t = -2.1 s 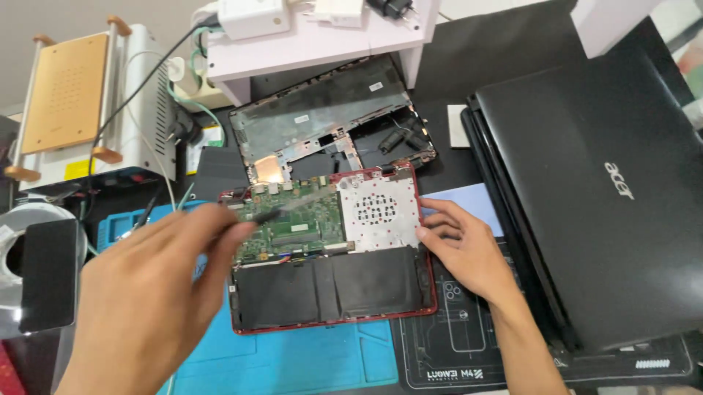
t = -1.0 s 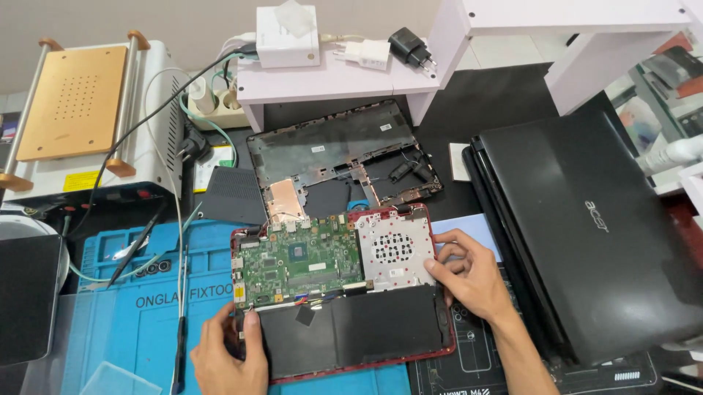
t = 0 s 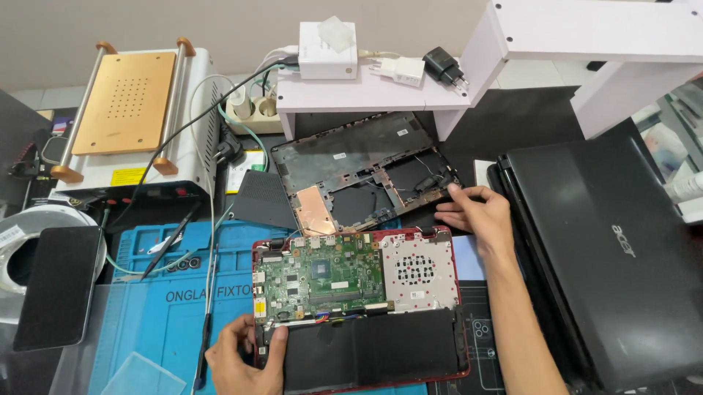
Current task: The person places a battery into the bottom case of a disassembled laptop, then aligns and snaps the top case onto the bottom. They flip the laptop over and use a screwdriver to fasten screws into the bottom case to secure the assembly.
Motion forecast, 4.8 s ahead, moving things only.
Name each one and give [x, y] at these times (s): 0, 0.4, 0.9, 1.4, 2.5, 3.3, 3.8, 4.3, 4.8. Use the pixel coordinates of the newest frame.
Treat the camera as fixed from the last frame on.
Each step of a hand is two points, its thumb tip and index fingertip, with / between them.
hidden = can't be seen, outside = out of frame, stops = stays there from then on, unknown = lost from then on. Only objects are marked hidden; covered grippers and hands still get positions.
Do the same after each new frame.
black laptop bottom case: [365, 173] [368, 174] [378, 176] [383, 176] [366, 175] [359, 167] [402, 118] [388, 133] [352, 224]
left hand: [284, 333]/[255, 323] [289, 339]/[253, 329] [291, 337]/[258, 330] [292, 347]/[258, 349] [299, 250]/[282, 242] [277, 243]/[273, 235] [274, 231]/[277, 228] [247, 228]/[255, 209] [235, 265]/[229, 252]
right hand: [453, 186]/[455, 195] [451, 186]/[455, 194] [462, 202]/[455, 177] [469, 200]/[467, 178] [470, 211]/[456, 184] [490, 223]/[483, 196] [482, 220]/[495, 193] [469, 233]/[482, 203] [483, 219]/[466, 209]

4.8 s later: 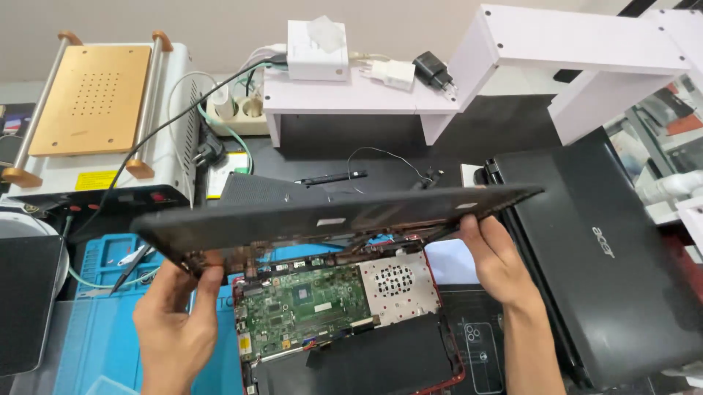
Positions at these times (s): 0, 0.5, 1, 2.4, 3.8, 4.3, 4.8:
red laptop base with motherboard: [346, 329] [346, 329] [346, 329] [352, 308] [348, 321] [355, 330] [369, 355]
black laptop bottom case: [341, 225] [357, 309] [346, 320] [342, 324] [343, 335] [352, 343] [370, 371]
left hand: [217, 268]/[210, 254] [213, 332]/[232, 289] [217, 328]/[239, 285] [251, 338]/[224, 303] [214, 287]/[235, 283] [194, 338]/[213, 311] outside/[216, 366]
right hand: [468, 221]/[452, 211] [441, 300]/[437, 254] [450, 318]/[429, 273] [433, 299]/[435, 276] [451, 243]/[429, 257] [487, 271]/[455, 274] [500, 342]/[486, 313]

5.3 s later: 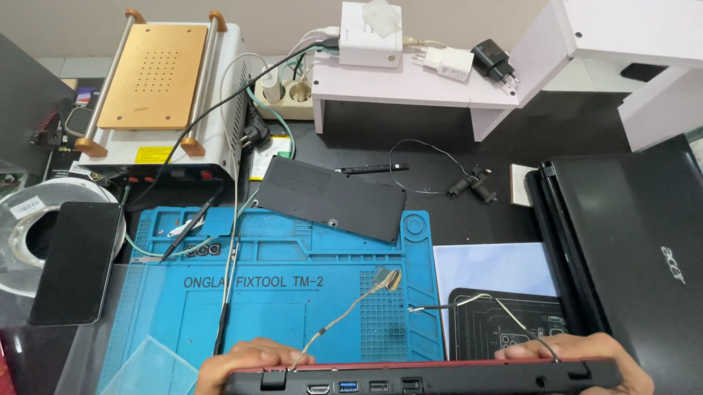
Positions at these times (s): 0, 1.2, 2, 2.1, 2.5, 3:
red laptop base with motherboard: [417, 373] [433, 389] [428, 379] [427, 379] [420, 371] [420, 372]
black laptop bottom case: [417, 382] outside [457, 389] [457, 389] [443, 382] [456, 382]
left hand: [260, 378]/[272, 354] outside/[269, 360] outside/[265, 345] outside/[265, 348] [269, 394]/[270, 347] [272, 388]/[262, 340]
right hand: [571, 376]/[550, 347] outside/[292, 389] [277, 379]/[277, 364] [279, 375]/[277, 363] outside/[296, 362] outside/[322, 360]

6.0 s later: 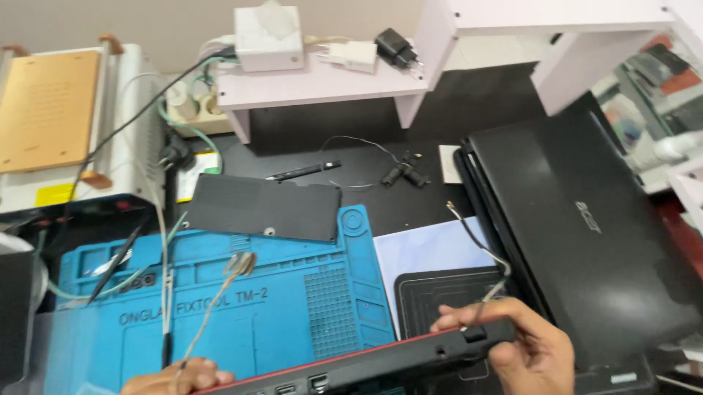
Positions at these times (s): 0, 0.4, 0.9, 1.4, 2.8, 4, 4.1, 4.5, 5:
red laptop base with motherboard: [357, 368] [345, 353] [339, 349] [335, 341] [341, 340] [330, 313] [327, 304] [337, 286] [348, 299]
black laptop bottom case: [362, 376] [346, 367] [340, 363] [336, 355] [353, 350] [330, 322] [327, 313] [337, 290] [348, 303]
left hand: outside/[205, 391] outside/[201, 362] [170, 391]/[196, 358] [185, 374]/[200, 341] [152, 375]/[208, 336] [190, 333]/[213, 314] [197, 323]/[216, 312] [219, 293]/[225, 278] [243, 314]/[227, 270]
right hand: [498, 350]/[478, 314] [508, 321]/[485, 305] [488, 307]/[474, 293] [479, 286]/[484, 268] [208, 379]/[230, 349] [427, 325]/[426, 308] [426, 318]/[424, 305] [441, 287]/[428, 284] [459, 285]/[434, 276]

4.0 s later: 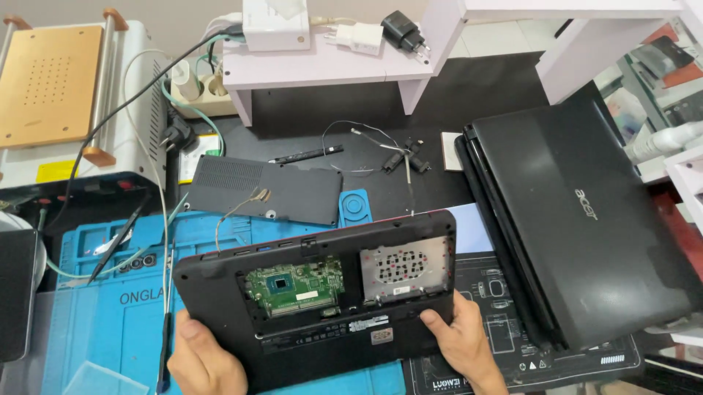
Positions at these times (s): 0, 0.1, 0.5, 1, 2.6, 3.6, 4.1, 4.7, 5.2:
red laptop base with motherboard: [327, 298] [324, 291] [334, 272] [346, 284] [347, 293] [333, 301] [328, 307] [327, 303] [332, 308]
black laptop bottom case: [327, 307] [324, 300] [334, 276] [346, 288] [347, 295] [333, 305] [328, 312] [327, 309] [333, 318]
left hand: [187, 317]/[210, 299] [194, 308]/[212, 297] [216, 277]/[222, 264] [241, 298]/[224, 255] [305, 380]/[319, 350] unknown
right hand: [423, 311]/[421, 295] [422, 305]/[419, 292] [437, 274]/[424, 271] [455, 271]/[430, 263] [453, 297]/[429, 275] [422, 244]/[410, 249] [396, 223]/[392, 240] [391, 221]/[397, 221] [339, 219]/[342, 181]

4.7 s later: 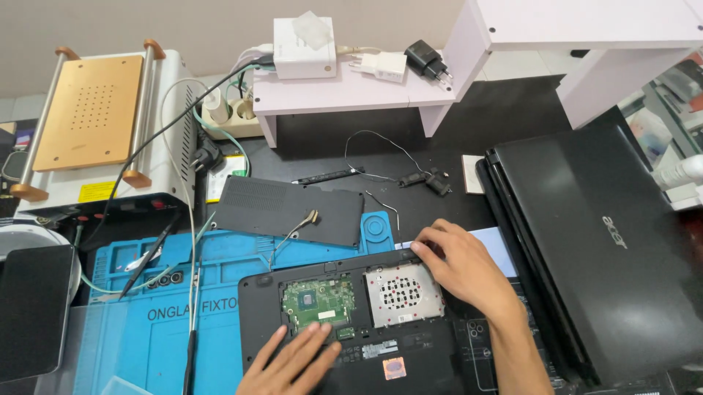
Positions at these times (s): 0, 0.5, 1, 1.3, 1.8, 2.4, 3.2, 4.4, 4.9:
black rectangular access panel: [289, 212] [300, 218] [350, 234] [366, 287] [366, 296] [366, 300] [366, 297] [360, 303] [366, 302]
left hand: [325, 378]/[332, 344] [268, 222]/[221, 192] [260, 230]/[250, 200] [289, 273]/[291, 263] [294, 283]/[285, 288] [297, 286]/[287, 284] [299, 297]/[288, 258] [331, 347]/[311, 274] [332, 346]/[314, 258]
right hand: [415, 246]/[421, 246] [363, 243]/[366, 206] [428, 221]/[422, 191] [433, 265]/[420, 245] [426, 272]/[424, 261] [426, 273]/[423, 260] [427, 270]/[414, 245] [391, 334]/[385, 271] [416, 340]/[393, 253]

